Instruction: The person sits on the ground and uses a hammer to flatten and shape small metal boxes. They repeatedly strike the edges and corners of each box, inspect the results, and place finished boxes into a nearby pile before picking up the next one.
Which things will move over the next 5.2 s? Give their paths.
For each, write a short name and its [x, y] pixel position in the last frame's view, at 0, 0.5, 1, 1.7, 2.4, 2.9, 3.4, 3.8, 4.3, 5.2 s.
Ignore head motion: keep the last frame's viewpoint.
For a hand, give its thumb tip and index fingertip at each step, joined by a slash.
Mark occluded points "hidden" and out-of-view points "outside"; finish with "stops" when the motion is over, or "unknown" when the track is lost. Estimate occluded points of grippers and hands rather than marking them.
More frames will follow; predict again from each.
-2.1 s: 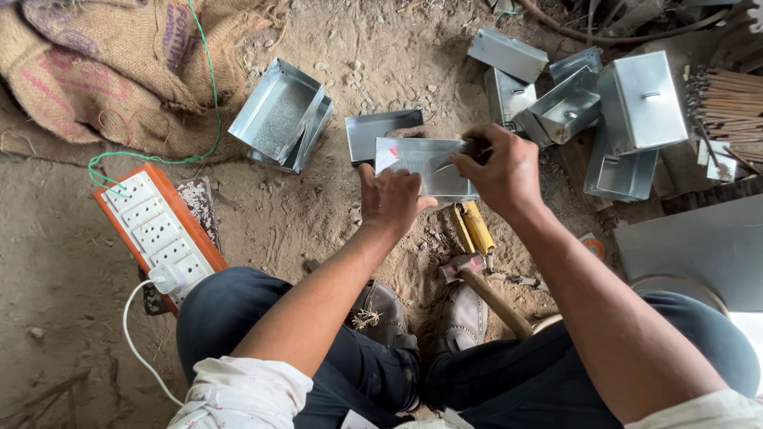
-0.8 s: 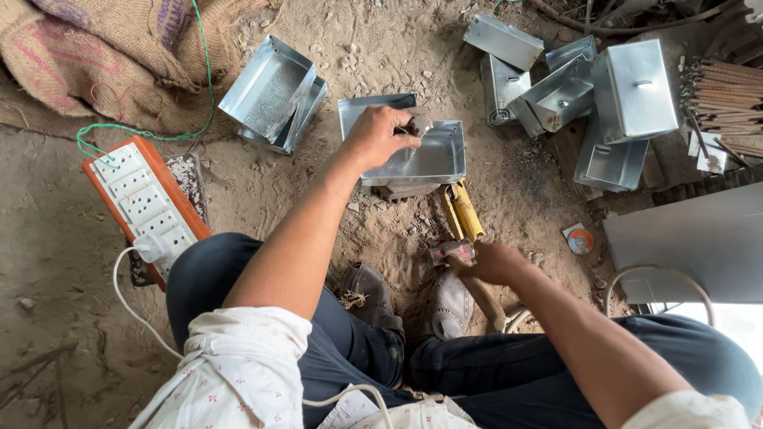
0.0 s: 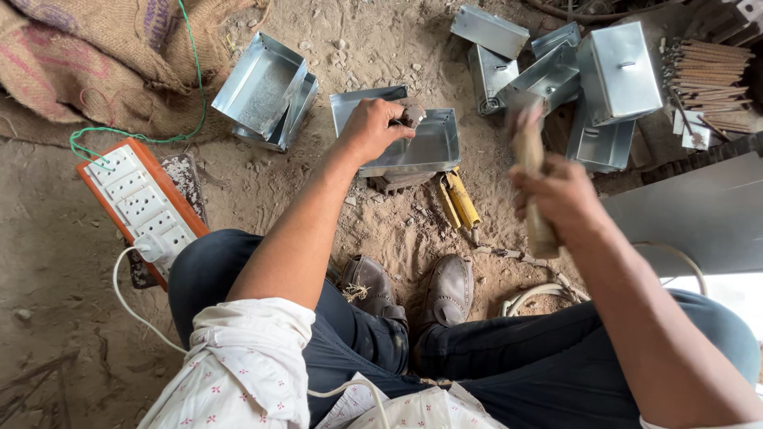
hammer with wooden handle: [532, 173] [614, 109] [624, 105] [612, 101] [601, 102] [584, 105] [579, 108] [575, 108] [572, 104] [671, 160]
left hand: [416, 134]/[413, 119] [412, 138]/[409, 126] [415, 141]/[411, 133] [413, 141]/[402, 139] [415, 141]/[409, 135] [416, 143]/[410, 136] [414, 146]/[406, 130] [414, 146]/[408, 128] [410, 147]/[404, 128] [410, 151]/[405, 137]
right hand: [512, 173]/[522, 165] [603, 122]/[579, 163] [612, 124]/[584, 161] [600, 125]/[577, 160] [590, 124]/[568, 161] [577, 127]/[558, 163] [571, 130]/[553, 164] [566, 129]/[549, 164] [562, 129]/[542, 164] [731, 152]/[629, 164]

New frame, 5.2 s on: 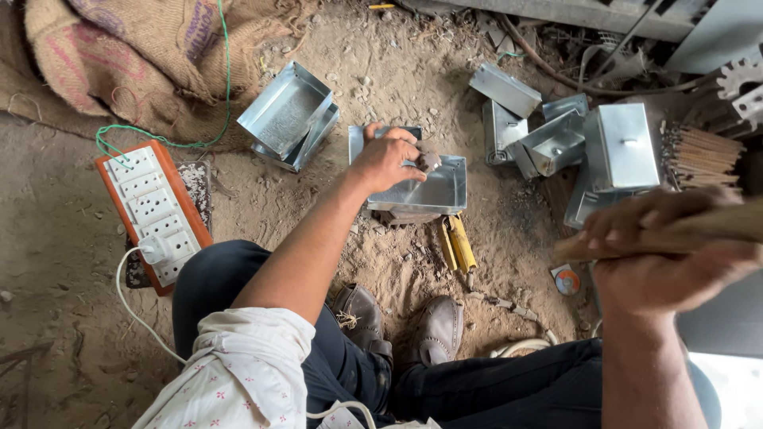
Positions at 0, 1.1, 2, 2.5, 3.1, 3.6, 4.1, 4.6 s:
galvanized metal box with red and white sticker: [422, 186] [416, 187] [412, 168] [413, 168] [412, 169] [416, 177] stops
hammer with wooden handle: [680, 236] [610, 151] stops
steel punch: [427, 162] [364, 156] [353, 132] [364, 153] [363, 149] [411, 125] [418, 148] [418, 148]
left hand: [422, 182]/[419, 168] [371, 195]/[355, 172] [362, 147]/[359, 140] [384, 167]/[375, 164] [385, 163]/[374, 157] [429, 134]/[428, 117] [427, 165]/[423, 148] [426, 163]/[423, 147]
right hand: [731, 229]/[635, 227] [571, 172]/[573, 186] stops

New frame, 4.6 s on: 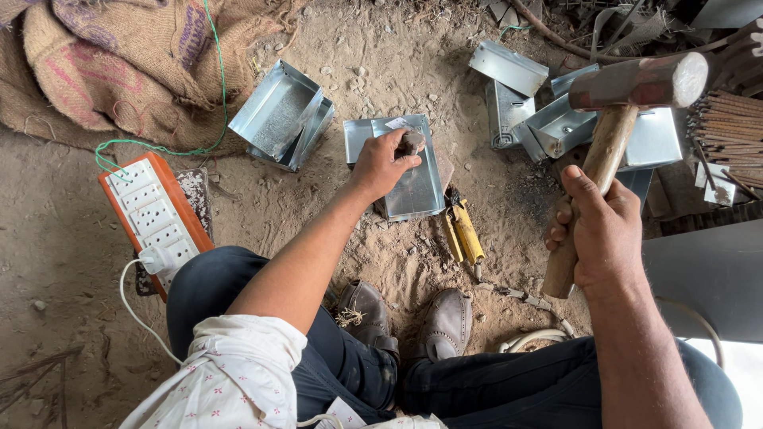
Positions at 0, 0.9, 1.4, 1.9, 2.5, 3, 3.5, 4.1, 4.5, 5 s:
hammer with wooden handle: [609, 143] [605, 146] outside [683, 153] [577, 138] [636, 119] [673, 124] [729, 149] [605, 118] [653, 128]
left hand: [420, 158]/[417, 142] [418, 168]/[407, 158] [419, 169]/[405, 156] [417, 175]/[409, 165] [421, 150]/[411, 145] [424, 165]/[409, 152] [424, 165]/[409, 152] [424, 168]/[414, 154] [429, 151]/[416, 145] [427, 169]/[410, 157]
right hand: [571, 170]/[568, 181] [571, 170]/[567, 184] [740, 195]/[686, 220] [495, 176]/[495, 188] [547, 166]/[545, 186] [587, 164]/[578, 186] [623, 172]/[597, 198] [523, 154]/[523, 172] [563, 164]/[563, 172] [593, 168]/[586, 186]

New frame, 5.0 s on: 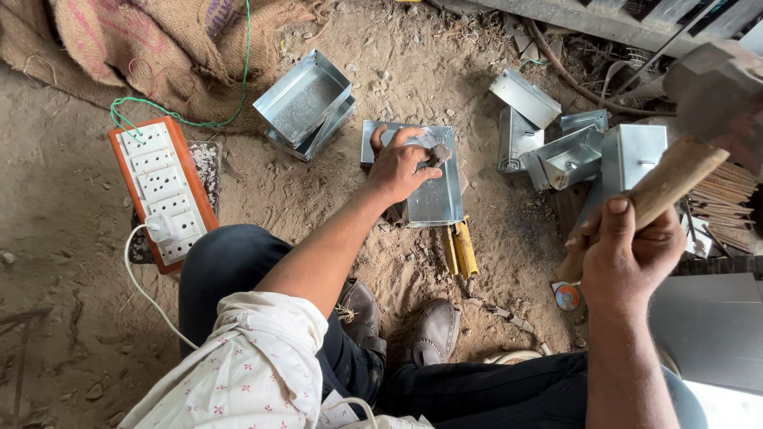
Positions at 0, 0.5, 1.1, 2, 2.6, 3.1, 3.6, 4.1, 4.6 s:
hammer with wooden handle: [677, 173] [701, 273] [658, 213] [692, 224] [690, 220] [624, 165] [709, 197] [494, 178] [452, 289]
steel punch: [436, 156] [432, 154] [439, 161] [432, 157] [447, 162] [426, 146] [425, 157] [421, 157] [362, 157]
left hand: [440, 180]/[424, 165] [437, 176]/[426, 164] [438, 183]/[426, 170] [436, 179]/[425, 165] [446, 183]/[433, 171] [433, 167]/[422, 155] [429, 181]/[416, 167] [427, 176]/[417, 166] [367, 157]/[359, 159]
right hand: [619, 199]/[607, 215] [762, 221]/[700, 233] [461, 213]/[461, 228] [759, 214]/[693, 217] [504, 225]/[522, 239] [564, 206]/[568, 218] [618, 210]/[597, 227] [483, 226]/[489, 234] [481, 310]/[494, 308]

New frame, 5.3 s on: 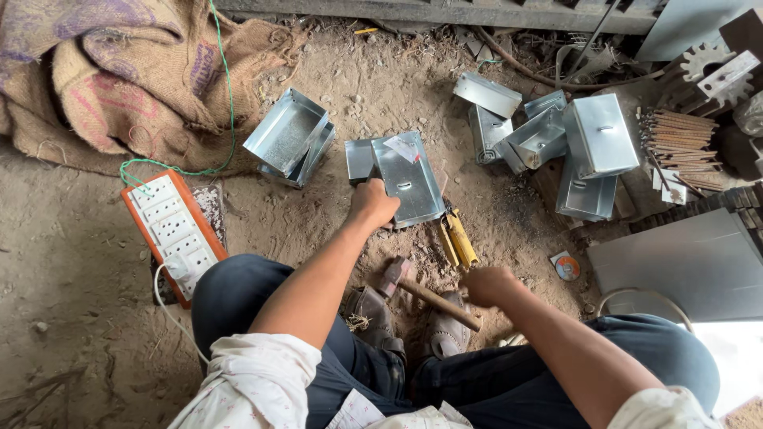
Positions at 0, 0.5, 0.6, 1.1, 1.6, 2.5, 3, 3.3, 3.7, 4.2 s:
galvanized metal box with red and white sticker: [408, 179] [494, 122] [501, 110] [481, 108] [488, 95] [484, 74] [482, 61] [479, 62] [467, 56] [449, 68]
left hand: [396, 197]/[390, 200] [436, 158]/[433, 159] [442, 156]/[438, 152] [449, 133]/[457, 118] [451, 129]/[459, 120] [435, 122]/[442, 132] [389, 112]/[439, 107] [407, 123]/[460, 133] [399, 124]/[462, 136] [396, 134]/[465, 144]
right hand: [463, 290]/[449, 277] [493, 190]/[483, 169] [503, 187]/[489, 165] [502, 185]/[475, 180] [507, 184]/[478, 180] [517, 196]/[541, 133] [548, 237]/[565, 188] [550, 232]/[557, 200] [528, 226]/[528, 214] [495, 201]/[490, 211]

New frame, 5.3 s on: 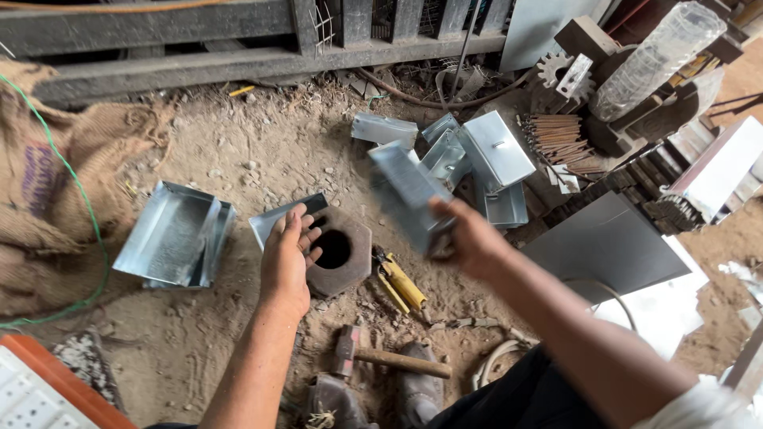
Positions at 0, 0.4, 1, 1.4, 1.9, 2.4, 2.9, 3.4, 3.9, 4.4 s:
galvanized metal box with red and white sticker: [411, 197] [509, 146] [491, 163] [471, 174] [442, 163] [429, 153] stops
steel punch: [305, 232] [310, 225] [306, 230] [301, 226] [302, 227] [302, 225] [298, 220] [278, 234] [259, 247] [247, 247]
left hand: [291, 215]/[302, 208] [282, 210]/[301, 207] [280, 206]/[303, 203] [273, 204]/[298, 200] [276, 203]/[300, 200] [275, 202]/[298, 199] [275, 194]/[299, 190] [273, 213]/[288, 213] [274, 249]/[267, 237] [265, 252]/[256, 237]
right hand: [440, 201]/[434, 211] [508, 173]/[540, 137] [500, 191]/[522, 149] [505, 201]/[512, 169] [465, 183]/[464, 148] [451, 204]/[444, 162] outside outside [488, 241]/[482, 219] [483, 256]/[474, 228]

